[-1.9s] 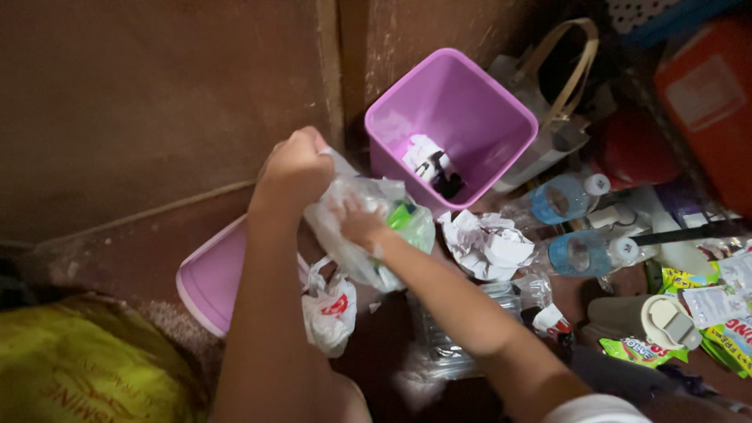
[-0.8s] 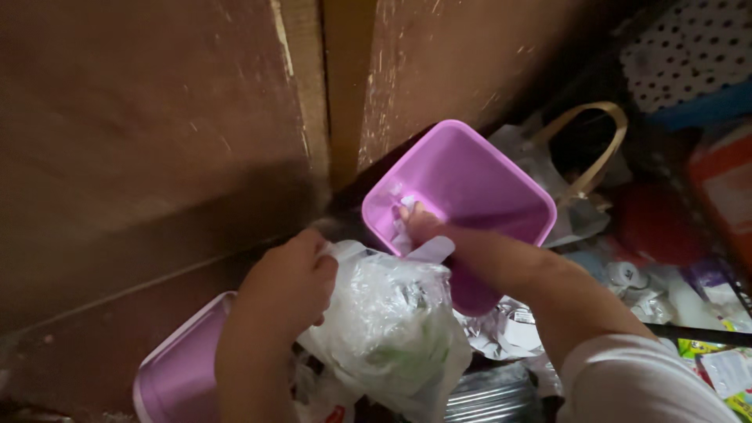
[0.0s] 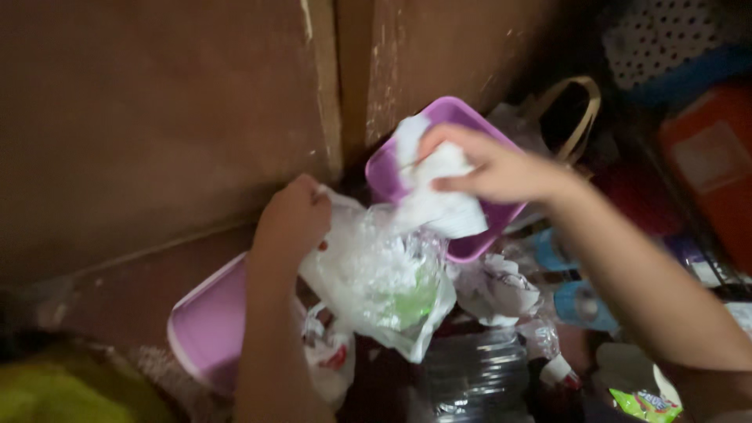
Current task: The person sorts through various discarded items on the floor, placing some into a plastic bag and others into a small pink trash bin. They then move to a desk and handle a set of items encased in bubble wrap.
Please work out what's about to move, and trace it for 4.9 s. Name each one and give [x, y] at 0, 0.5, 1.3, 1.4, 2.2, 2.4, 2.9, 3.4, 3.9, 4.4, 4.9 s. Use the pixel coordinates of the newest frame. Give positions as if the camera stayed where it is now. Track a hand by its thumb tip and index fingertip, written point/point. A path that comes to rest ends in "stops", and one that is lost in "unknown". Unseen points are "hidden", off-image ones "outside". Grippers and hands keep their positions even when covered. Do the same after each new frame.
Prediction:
translucent white plastic trash bag: [378, 276] [366, 286] [381, 291] [382, 293] [375, 281] [370, 280] [370, 279] [350, 276] [366, 280] [341, 294] [341, 290]
small pink trash bin: [452, 176] [452, 176] [452, 176] [452, 176] [452, 176] [452, 176] [452, 176] [452, 176] [452, 172] [420, 194] [445, 176]
wad of white paper with black scraps: [439, 188] [339, 258] [337, 282] stops
left hand: [324, 195]/[321, 203] [313, 207]/[316, 214] [351, 194]/[305, 188] [360, 200]/[317, 182] [333, 240]/[323, 201] [326, 239]/[323, 202] [325, 188]/[335, 181] [302, 191]/[309, 181] [308, 230]/[318, 221] [287, 242]/[296, 235] [295, 231]/[301, 215]
right hand: [434, 188]/[418, 165] [331, 291]/[321, 264] [442, 197]/[434, 189] [470, 182]/[472, 173] [408, 222]/[399, 217] [419, 208]/[407, 207] [382, 241]/[351, 231] [355, 250]/[349, 240] [518, 172]/[543, 166] [485, 188]/[476, 183] [568, 219]/[566, 223]

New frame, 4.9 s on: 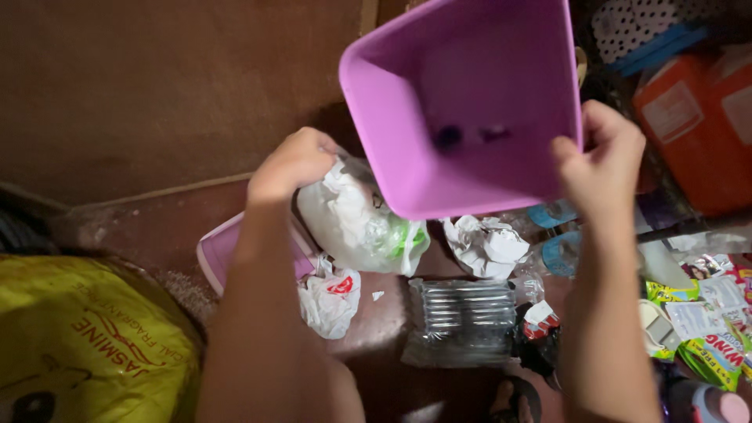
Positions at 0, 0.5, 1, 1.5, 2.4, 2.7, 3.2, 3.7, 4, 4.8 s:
translucent white plastic trash bag: [362, 220] [374, 217] [380, 217] [379, 218] [378, 213] [367, 224] [357, 227] [356, 221] [362, 217] [359, 204]
small pink trash bin: [464, 108] [447, 90] [424, 91] [409, 88] [409, 85] [472, 81] [500, 99] [465, 137] [478, 137] [547, 142]
crumpled black plastic wrapper with label: [539, 331] [539, 331] [539, 331] [539, 331] [539, 331] [539, 331] [539, 331] [539, 331] [539, 331] [554, 351]
left hand: [327, 160]/[332, 150] [355, 147]/[361, 137] [361, 138]/[359, 134] [359, 137]/[356, 127] [352, 138]/[361, 128] [327, 152]/[334, 148] [309, 175]/[312, 172] [299, 172]/[312, 170] [321, 163]/[327, 147] [440, 290]/[457, 249]
right hand: [567, 143]/[564, 146] [478, 170]/[497, 188] [448, 193]/[462, 207] [434, 200]/[448, 217] [484, 174]/[499, 187] [556, 154]/[562, 154] [562, 139]/[560, 125] [512, 146]/[509, 140] [516, 144]/[533, 137] [545, 373]/[542, 314]

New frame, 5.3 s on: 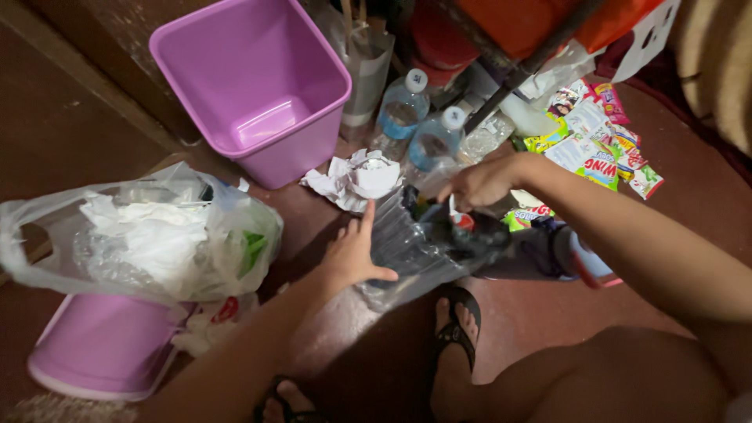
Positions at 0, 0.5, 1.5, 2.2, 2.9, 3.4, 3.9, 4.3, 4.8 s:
clear air-column bubble wrap pouch: [409, 253] [386, 256] [377, 226] [372, 251] [368, 263] [375, 284] [395, 234] [388, 235] [378, 254]
crumpled black plastic wrapper with label: [461, 226] [420, 222] [438, 197] [449, 233] [458, 173] [472, 162] [452, 219] [369, 228] [380, 231]
left hand: [392, 281]/[367, 200] [357, 276]/[337, 223] [342, 254]/[322, 199] [339, 272]/[333, 213] [335, 298]/[316, 241] [336, 319]/[325, 264] [360, 285]/[326, 238] [360, 283]/[325, 242] [351, 290]/[326, 252]
right hand: [467, 208]/[444, 201] [429, 239]/[405, 203] [446, 175]/[416, 155] [402, 230]/[385, 202] [496, 108]/[500, 96] [477, 120]/[472, 101] [465, 215]/[440, 177] [370, 227]/[358, 209] [359, 235]/[343, 227]

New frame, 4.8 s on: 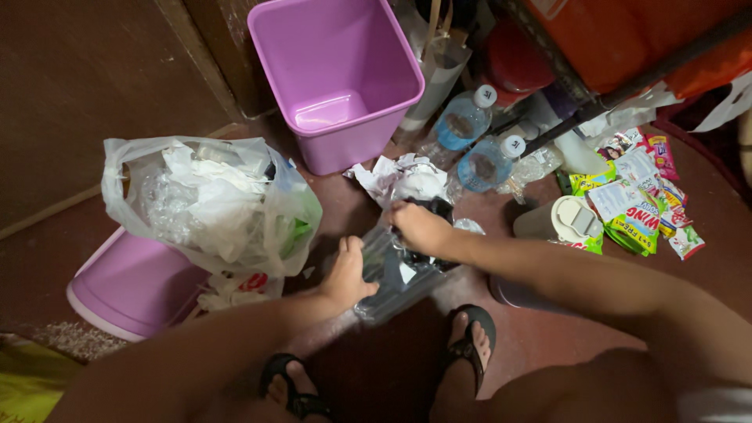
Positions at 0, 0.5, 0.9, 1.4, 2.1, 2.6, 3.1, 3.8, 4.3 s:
clear air-column bubble wrap pouch: [405, 258] [406, 248] [423, 254] [433, 162] outside hidden hidden outside outside
crumpled black plastic wrapper with label: [418, 235] [405, 213] [419, 235] [450, 76] outside hidden hidden hidden outside
left hand: [379, 286]/[362, 245] [381, 283]/[355, 245] [394, 271]/[366, 219] [413, 225]/[378, 170] [667, 321]/[576, 178] outside unknown
right hand: [399, 234]/[385, 224] [423, 259]/[396, 223] [406, 227]/[397, 219] [488, 99]/[469, 84] outside unknown

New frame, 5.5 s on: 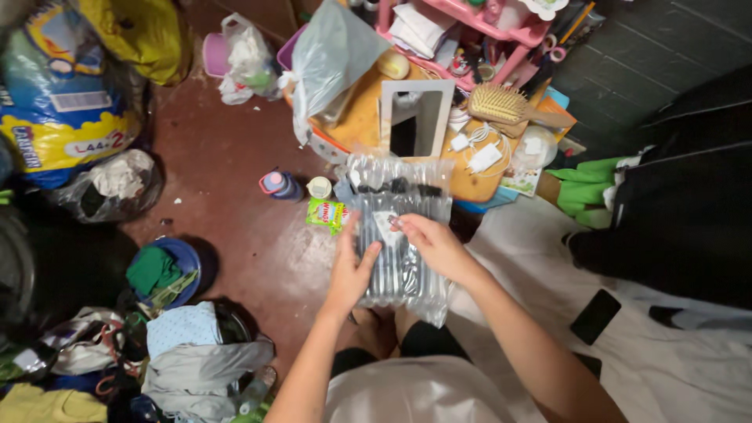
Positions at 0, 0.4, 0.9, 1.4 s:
small thin pink pen-like tool: [396, 223] [388, 239] [375, 242] [361, 231]
left hand: [378, 243]/[355, 214] [387, 252]/[379, 231] [374, 247]/[373, 240] [363, 239]/[361, 236]
right hand: [406, 225]/[398, 219] [391, 249]/[398, 241] [420, 247]/[403, 212] [479, 220]/[431, 222]

